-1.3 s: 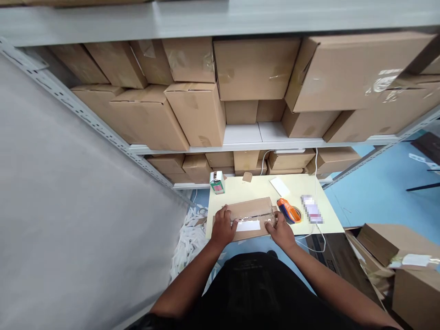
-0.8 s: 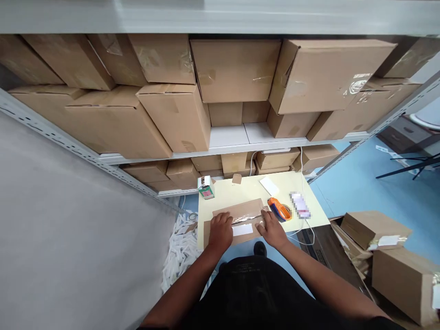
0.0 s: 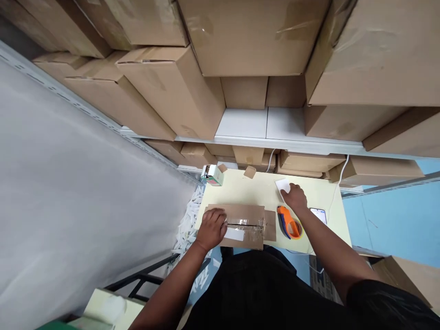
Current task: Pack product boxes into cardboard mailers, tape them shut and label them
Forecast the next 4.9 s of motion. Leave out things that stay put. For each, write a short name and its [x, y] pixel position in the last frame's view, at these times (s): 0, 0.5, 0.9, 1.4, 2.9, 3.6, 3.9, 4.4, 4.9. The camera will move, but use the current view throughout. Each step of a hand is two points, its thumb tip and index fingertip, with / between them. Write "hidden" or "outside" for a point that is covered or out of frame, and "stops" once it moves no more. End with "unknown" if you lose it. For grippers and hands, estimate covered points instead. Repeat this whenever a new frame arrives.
orange and blue tape dispenser: [289, 223] [289, 223] [284, 220] [287, 217] [235, 226] [238, 220] [277, 222] [288, 230] [288, 227]
left hand: [226, 223]/[229, 217] [225, 224]/[228, 220] [225, 224]/[227, 221] [226, 229]/[233, 223] [199, 222]/[203, 223] [224, 233]/[221, 211] [222, 231]/[219, 210] unknown
right hand: [282, 191]/[287, 189] [259, 221]/[264, 209] [274, 227]/[276, 221] [287, 228]/[289, 230] [232, 225]/[247, 230] [233, 222]/[248, 223] [275, 222]/[292, 229] [278, 219]/[291, 228] [292, 231]/[295, 239]

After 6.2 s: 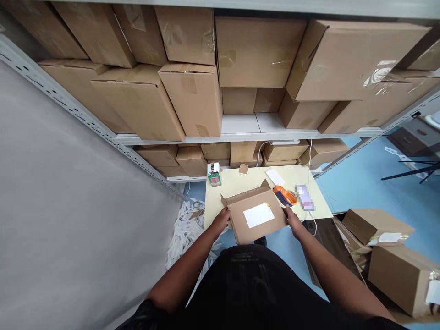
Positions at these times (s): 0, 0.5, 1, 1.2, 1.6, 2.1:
brown cardboard mailer box: [256, 214] [263, 203] [264, 201] [266, 205] [267, 213] [269, 214]
left hand: [231, 209]/[232, 207] [237, 210]/[236, 206] [238, 204]/[237, 207] [244, 211]/[243, 209] [244, 222]/[244, 213] [241, 226]/[233, 211]
right hand: [285, 205]/[277, 210] [288, 215]/[284, 210] [292, 203]/[289, 202] [295, 205]/[291, 204] [286, 214]/[286, 216] [290, 207]/[288, 210]

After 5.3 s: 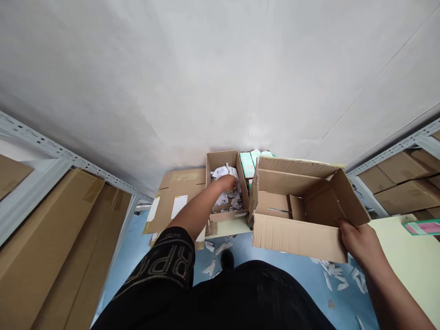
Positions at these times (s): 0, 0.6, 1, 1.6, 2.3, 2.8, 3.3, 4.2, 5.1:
brown cardboard mailer box: [304, 207] [290, 202] [298, 206] [408, 268] outside outside outside outside outside
green, white and pink product box: [423, 227] [423, 227] [423, 227] [423, 227] [423, 227] [422, 214] [406, 210] [423, 264] [298, 221]
small wad of white packing paper: [227, 176] [290, 190] [403, 250] stops
left hand: [236, 188]/[237, 186] [289, 195]/[301, 185] [290, 198]/[296, 181] [351, 237]/[358, 234] [426, 245]/[424, 240] outside outside outside [431, 238]/[420, 233]
right hand: [336, 219]/[333, 224] [333, 213]/[325, 214] [342, 219]/[332, 220] outside/[439, 320] outside outside outside outside outside

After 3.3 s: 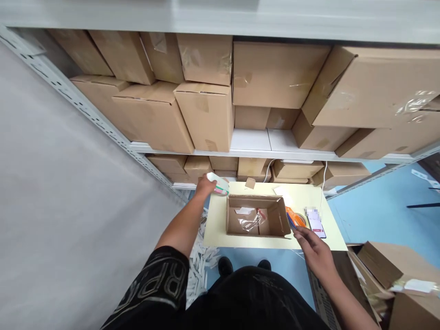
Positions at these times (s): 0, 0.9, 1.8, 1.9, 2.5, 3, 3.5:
brown cardboard mailer box: [256, 216] [256, 216] [255, 219] [256, 219] [261, 251] outside outside
green, white and pink product box: [219, 184] [254, 218] [214, 258] stops
left hand: [215, 181]/[209, 176] [239, 221]/[236, 207] [233, 228]/[230, 223] [236, 231]/[237, 228] [246, 297]/[244, 286] outside unknown
right hand: [297, 234]/[295, 229] [274, 212]/[273, 217] [284, 227]/[284, 229] [283, 226]/[280, 228] [289, 244]/[289, 242] outside outside

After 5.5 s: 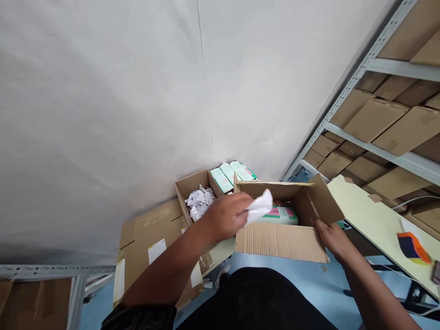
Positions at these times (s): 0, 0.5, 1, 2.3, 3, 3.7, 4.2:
brown cardboard mailer box: [282, 217] [317, 225] [400, 240] [394, 199] [397, 192] [391, 194] [395, 191]
crumpled white paper sheet: [258, 207] [286, 213] stops
left hand: [244, 212]/[253, 204] [291, 208]/[285, 182] [357, 217]/[349, 227] [380, 183]/[383, 182] [370, 168]/[368, 169] [370, 180]/[372, 177] [387, 177]/[376, 176]
right hand: [312, 218]/[308, 220] [359, 235]/[349, 238] unknown

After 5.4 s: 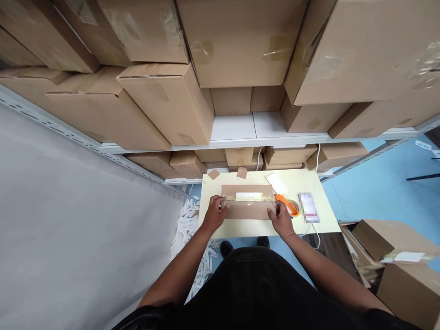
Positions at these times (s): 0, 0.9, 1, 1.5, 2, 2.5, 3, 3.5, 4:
orange and blue tape dispenser: [288, 205] [287, 196] [275, 200] [268, 202] [249, 195] stops
left hand: [226, 205]/[226, 199] [234, 203]/[238, 200] [234, 203]/[237, 201] [243, 190]/[240, 198] [234, 193]/[236, 195] [224, 195]/[226, 195] [217, 195]/[220, 196] [219, 198]/[221, 198] [232, 202]/[229, 189]
right hand: [271, 210]/[275, 205] [291, 197]/[293, 205] [286, 198]/[289, 208] [273, 200]/[280, 210] [250, 193]/[260, 199] [248, 195]/[258, 200] [250, 197]/[261, 201] [249, 197]/[258, 200] [248, 195]/[257, 197]

